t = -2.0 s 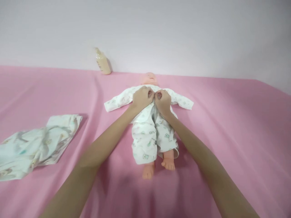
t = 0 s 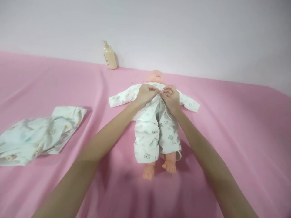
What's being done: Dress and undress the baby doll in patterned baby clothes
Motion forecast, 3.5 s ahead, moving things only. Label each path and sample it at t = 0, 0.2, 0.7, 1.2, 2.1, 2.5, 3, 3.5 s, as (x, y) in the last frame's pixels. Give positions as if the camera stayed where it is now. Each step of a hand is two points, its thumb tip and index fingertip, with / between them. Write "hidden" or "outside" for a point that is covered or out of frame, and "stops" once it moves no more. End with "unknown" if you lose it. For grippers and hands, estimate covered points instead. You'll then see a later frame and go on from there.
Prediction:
left hand: (160, 91)/(160, 93) (161, 91)/(160, 94) (156, 109)/(152, 111) (158, 102)/(158, 106) (158, 103)/(161, 100) (159, 102)/(161, 99) (159, 104)/(160, 98) (155, 111)/(153, 109)
right hand: (160, 93)/(165, 89) (163, 92)/(170, 90) (162, 109)/(165, 108) (164, 105)/(165, 106) (165, 105)/(162, 106) (161, 106)/(161, 106) (159, 106)/(161, 106) (168, 97)/(170, 100)

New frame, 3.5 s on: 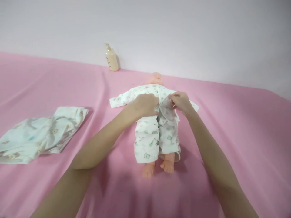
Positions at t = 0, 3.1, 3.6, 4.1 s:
white patterned baby shirt: (156, 98) (149, 98) (149, 99) (154, 102)
left hand: (155, 112)/(153, 110) (163, 98)/(162, 100) (162, 98)/(161, 98) (157, 86)/(156, 87)

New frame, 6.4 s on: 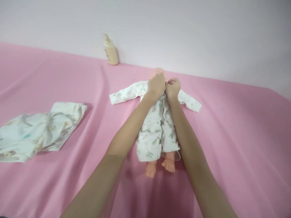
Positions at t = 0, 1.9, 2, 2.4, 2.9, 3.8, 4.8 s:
white patterned baby shirt: (158, 101) (151, 94) (151, 94) (151, 94) (152, 93) (153, 92) (153, 100)

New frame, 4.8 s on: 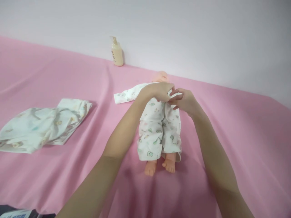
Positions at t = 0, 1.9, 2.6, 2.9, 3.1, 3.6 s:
white patterned baby pants: (160, 136) (159, 135) (161, 142) (160, 151) (160, 153) (162, 157)
left hand: (163, 102)/(172, 96) (167, 91)/(165, 89) (164, 131)/(153, 126) (160, 162)/(151, 140) (159, 172)/(154, 148) (156, 187)/(159, 154)
right hand: (170, 103)/(170, 96) (169, 96)/(169, 90) (169, 130)/(174, 126) (168, 140)/(174, 132) (173, 142)/(173, 138) (162, 177)/(179, 150)

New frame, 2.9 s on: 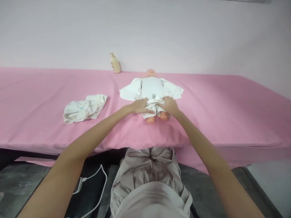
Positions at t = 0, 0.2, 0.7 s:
left hand: (154, 111)/(148, 105) (155, 115)/(150, 107) (155, 124)/(153, 108)
right hand: (158, 104)/(162, 101) (162, 105)/(162, 104) (157, 121)/(165, 106)

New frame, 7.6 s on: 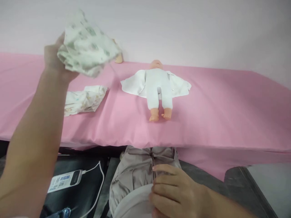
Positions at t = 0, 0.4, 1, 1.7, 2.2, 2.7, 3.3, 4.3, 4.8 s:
white patterned baby shirt: (156, 84) (156, 84) (156, 84) (156, 84) (156, 84) (156, 84) (154, 85) (150, 88) (149, 84)
white patterned baby pants: (87, 46) (108, 83) (107, 79) (106, 78) stops
left hand: (66, 49)/(82, 54) (104, 77)/(102, 78) (99, 79)/(98, 73) unknown
right hand: (151, 213)/(154, 203) (157, 171)/(157, 171) (160, 123)/(156, 127) (156, 93)/(157, 99) (141, 76)/(141, 73) (143, 80)/(144, 74) (143, 73)/(143, 71) (151, 71)/(145, 66) (155, 64)/(151, 58)

